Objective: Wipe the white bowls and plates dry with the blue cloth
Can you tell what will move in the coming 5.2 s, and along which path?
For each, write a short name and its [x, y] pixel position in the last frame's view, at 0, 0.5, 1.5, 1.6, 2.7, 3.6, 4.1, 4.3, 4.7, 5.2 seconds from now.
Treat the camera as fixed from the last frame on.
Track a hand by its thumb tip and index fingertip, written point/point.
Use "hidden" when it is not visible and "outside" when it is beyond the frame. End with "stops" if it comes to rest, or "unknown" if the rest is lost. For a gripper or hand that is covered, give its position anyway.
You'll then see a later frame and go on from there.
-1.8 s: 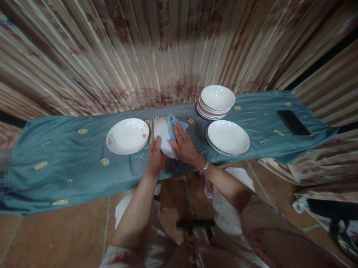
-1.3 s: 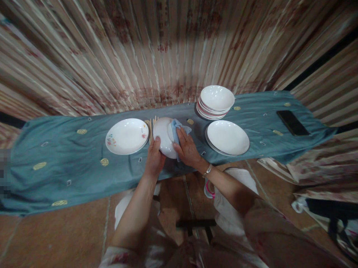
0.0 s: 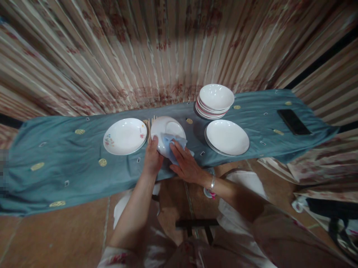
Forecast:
blue cloth: [173, 145] [170, 138] [173, 121] [173, 121] [182, 129] [185, 143] [180, 150] [177, 150] [168, 143] [163, 133]
left hand: [157, 134]/[160, 130] [161, 135]/[165, 133] [162, 135]/[164, 129] [162, 135]/[164, 129] [158, 133]/[162, 127] [153, 133]/[156, 128] [152, 134]/[155, 128] [152, 133]/[155, 128] [158, 137]/[158, 137] [157, 137]/[159, 129]
right hand: [169, 166]/[169, 143] [164, 157]/[166, 134] [172, 132]/[172, 119] [172, 132]/[173, 119] [180, 137]/[180, 128] [176, 158]/[182, 140] [170, 170]/[176, 148] [169, 171]/[171, 150] [166, 160]/[160, 144] [164, 147]/[156, 133]

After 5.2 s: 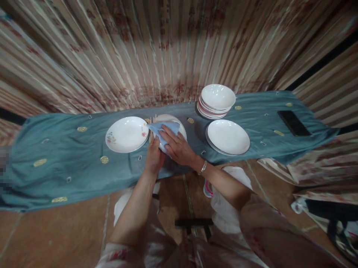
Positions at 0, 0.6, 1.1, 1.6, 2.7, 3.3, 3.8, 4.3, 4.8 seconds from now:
blue cloth: [165, 132] [164, 121] [173, 126] [179, 129] [181, 137] [177, 140] [169, 145] [163, 141] [157, 131]
left hand: [159, 135]/[161, 127] [164, 133]/[164, 124] [164, 133]/[164, 127] [163, 132]/[163, 126] [156, 131]/[160, 125] [153, 132]/[157, 126] [156, 133]/[158, 135] [147, 131]/[159, 127] [150, 135]/[160, 126]
right hand: [165, 146]/[158, 131] [163, 129]/[157, 119] [173, 117]/[168, 113] [180, 122]/[178, 118] [177, 144]/[181, 130] [168, 156]/[173, 136] [164, 163]/[158, 151] [162, 160]/[154, 149] [157, 146]/[150, 137]

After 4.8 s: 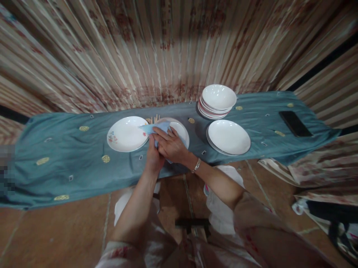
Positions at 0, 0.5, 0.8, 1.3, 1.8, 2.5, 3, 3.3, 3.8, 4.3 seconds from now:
blue cloth: [158, 130] [163, 130] [165, 127] [173, 129] [179, 131] [184, 135] [182, 138] [176, 138] [169, 131] [169, 127]
left hand: [151, 135]/[161, 126] [155, 133]/[161, 123] [159, 134]/[162, 126] [162, 134]/[165, 127] [161, 134]/[163, 127] [159, 133]/[162, 126] [157, 134]/[160, 126] [158, 133]/[160, 127] [162, 133]/[163, 126] [163, 133]/[165, 127]
right hand: [158, 145]/[151, 136] [159, 132]/[152, 125] [163, 125]/[156, 121] [172, 121]/[167, 116] [178, 124]/[176, 119] [181, 139]/[181, 129] [177, 146]/[178, 132] [171, 152]/[169, 136] [164, 145]/[161, 129] [163, 127]/[160, 118]

